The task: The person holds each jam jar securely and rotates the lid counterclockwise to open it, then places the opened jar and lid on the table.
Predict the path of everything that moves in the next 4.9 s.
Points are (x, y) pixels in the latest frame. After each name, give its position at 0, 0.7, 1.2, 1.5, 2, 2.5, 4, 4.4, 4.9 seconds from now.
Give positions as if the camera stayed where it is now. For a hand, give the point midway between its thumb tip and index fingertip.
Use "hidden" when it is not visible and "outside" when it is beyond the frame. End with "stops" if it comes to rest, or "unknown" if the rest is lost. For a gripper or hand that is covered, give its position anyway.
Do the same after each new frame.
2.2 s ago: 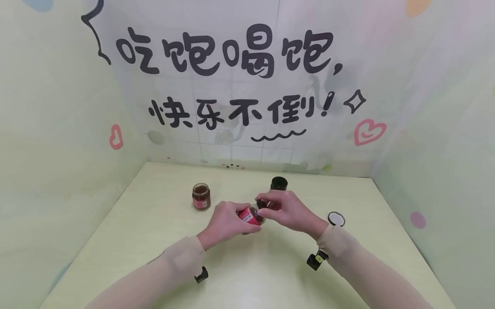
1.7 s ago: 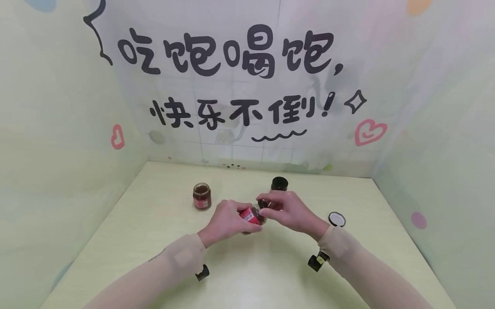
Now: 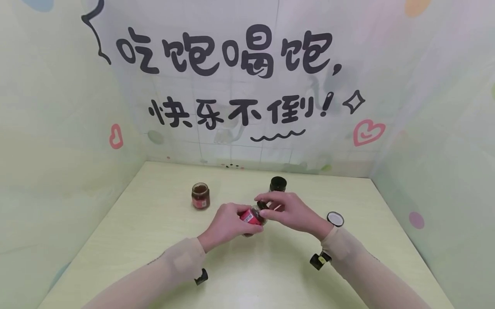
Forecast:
black lid of red-label jar: (263, 207) (266, 210) (265, 211) (264, 211) (263, 212) (265, 215) stops
right hand: (250, 207) (252, 208) (252, 210) (252, 212) (252, 213) stops

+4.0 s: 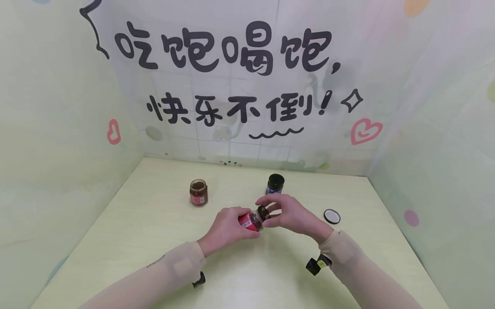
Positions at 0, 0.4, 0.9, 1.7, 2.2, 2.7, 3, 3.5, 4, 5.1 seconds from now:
red-label jam jar: (250, 221) (250, 222) (248, 222) (246, 218) (240, 214) (230, 211) (225, 212) (216, 211) (209, 212) (204, 216)
black lid of red-label jar: (263, 213) (264, 214) (262, 216) (263, 213) (267, 213) (275, 219) (282, 220) (295, 223) (305, 225) (310, 228)
left hand: (251, 225) (251, 225) (249, 225) (244, 222) (237, 217) (228, 212) (222, 213) (212, 211) (207, 212) (203, 214)
right hand: (253, 215) (251, 211) (250, 214) (251, 212) (257, 211) (269, 217) (277, 220) (290, 225) (299, 227) (302, 228)

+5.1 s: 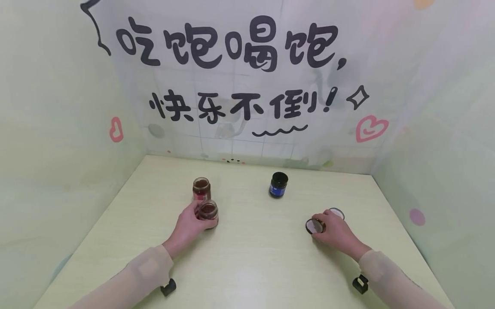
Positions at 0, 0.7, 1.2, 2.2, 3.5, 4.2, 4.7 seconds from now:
left hand: (206, 212) (208, 204) (212, 190) (244, 186) (261, 186) (268, 184) (273, 185)
right hand: (306, 227) (306, 219) (303, 212) (298, 196) (291, 182) stops

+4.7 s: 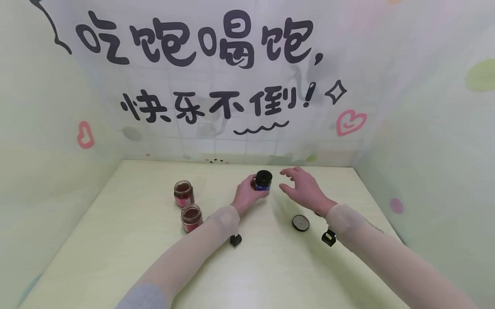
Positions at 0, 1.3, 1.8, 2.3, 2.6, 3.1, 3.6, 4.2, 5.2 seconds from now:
blue-label jam jar: (262, 184) (253, 189) (249, 195) (248, 199) (247, 202) (247, 205) (249, 207) (249, 210) (249, 215)
black lid of blue-label jar: (264, 176) (256, 181) (254, 187) (254, 192) (254, 195) (256, 200) (259, 201) (258, 203) (258, 206)
left hand: (257, 183) (249, 187) (244, 192) (245, 197) (244, 200) (245, 206) (245, 205) (246, 211) (247, 218)
right hand: (273, 179) (273, 185) (268, 187) (258, 188) (254, 190) (250, 192) (246, 197) (244, 200) (244, 207)

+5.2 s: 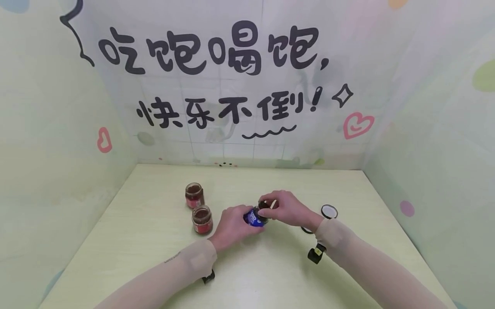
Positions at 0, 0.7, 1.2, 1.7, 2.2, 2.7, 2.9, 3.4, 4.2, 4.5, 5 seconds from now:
blue-label jam jar: (256, 216) (253, 216) (252, 215) (252, 214) (252, 216) (251, 218) (251, 219) (250, 221) stops

